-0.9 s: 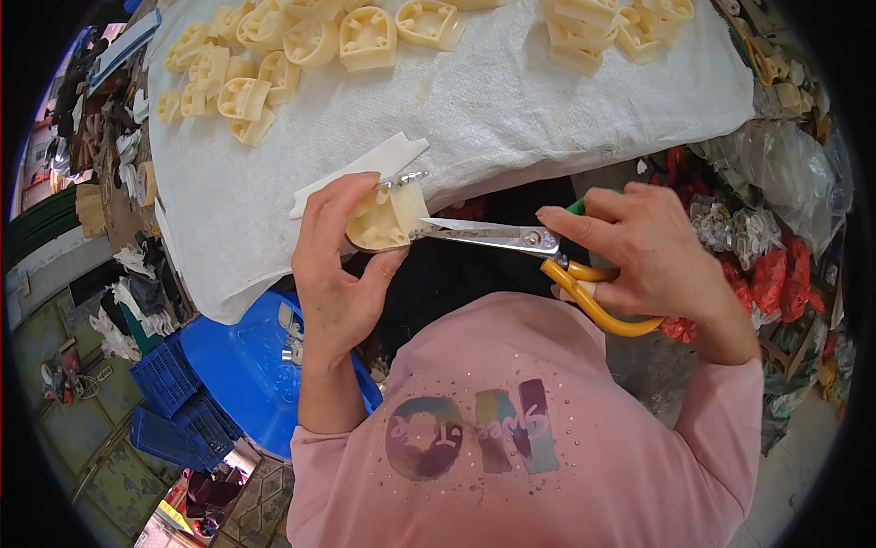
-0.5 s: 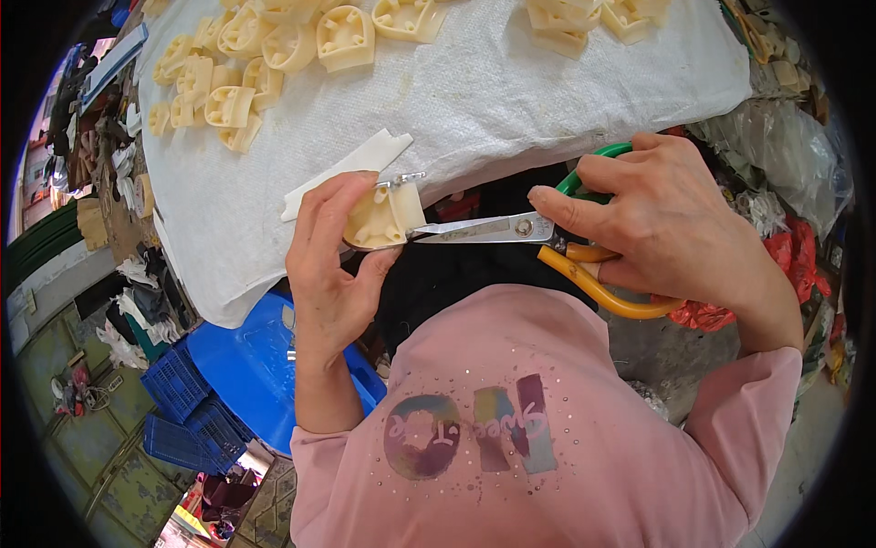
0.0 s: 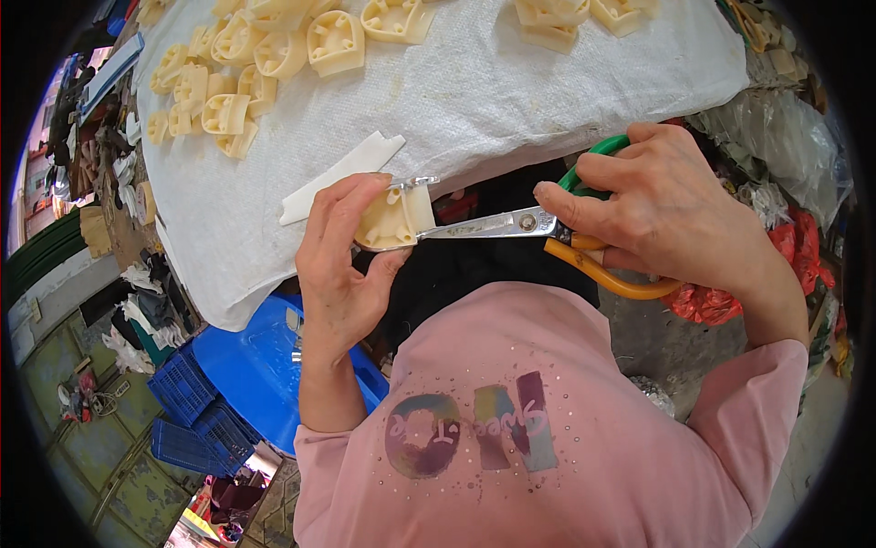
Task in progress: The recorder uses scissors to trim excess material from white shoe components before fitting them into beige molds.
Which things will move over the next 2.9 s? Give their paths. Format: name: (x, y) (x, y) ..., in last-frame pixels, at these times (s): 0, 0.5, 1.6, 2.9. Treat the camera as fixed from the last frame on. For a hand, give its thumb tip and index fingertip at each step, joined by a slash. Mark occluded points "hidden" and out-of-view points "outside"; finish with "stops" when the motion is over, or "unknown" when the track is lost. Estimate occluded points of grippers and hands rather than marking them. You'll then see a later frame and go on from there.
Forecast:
scissors with green and orange handles: (531, 222) (538, 228) (608, 83) outside
beige heel mold with silver trim: (394, 216) (397, 217) (460, 131) (471, 130)
left hand: (406, 247)/(382, 181) (410, 244)/(383, 184) (459, 161)/(455, 100) (462, 156)/(457, 98)
right hand: (608, 244)/(560, 196) (600, 246)/(571, 204) (580, 136)/(578, 63) (566, 52)/outside

